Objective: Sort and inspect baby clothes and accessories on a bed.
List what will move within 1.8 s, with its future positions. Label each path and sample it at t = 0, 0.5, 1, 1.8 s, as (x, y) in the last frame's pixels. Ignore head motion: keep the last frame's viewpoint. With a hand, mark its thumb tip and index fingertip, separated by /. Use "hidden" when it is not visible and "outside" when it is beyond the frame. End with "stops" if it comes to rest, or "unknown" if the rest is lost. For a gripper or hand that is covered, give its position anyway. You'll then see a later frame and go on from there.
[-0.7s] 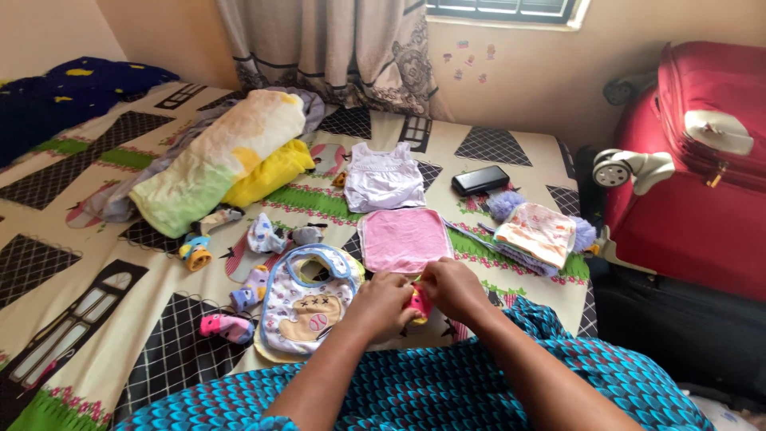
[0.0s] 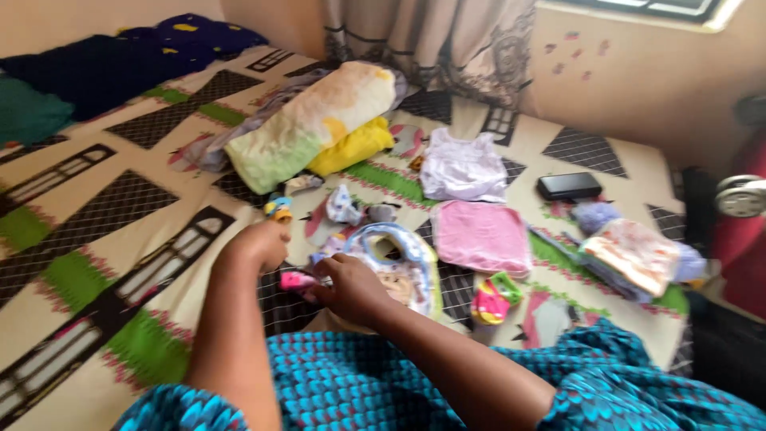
pink baby sock with blue toe: (297, 281) (338, 235) (430, 230) (509, 245)
left hand: (284, 256)/(289, 245) (324, 231)/(324, 237) (428, 237)/(430, 230) (498, 243)/(502, 233)
right hand: (316, 292)/(317, 276) (343, 247)/(345, 249) (439, 236)/(440, 217) (540, 219)/(527, 223)

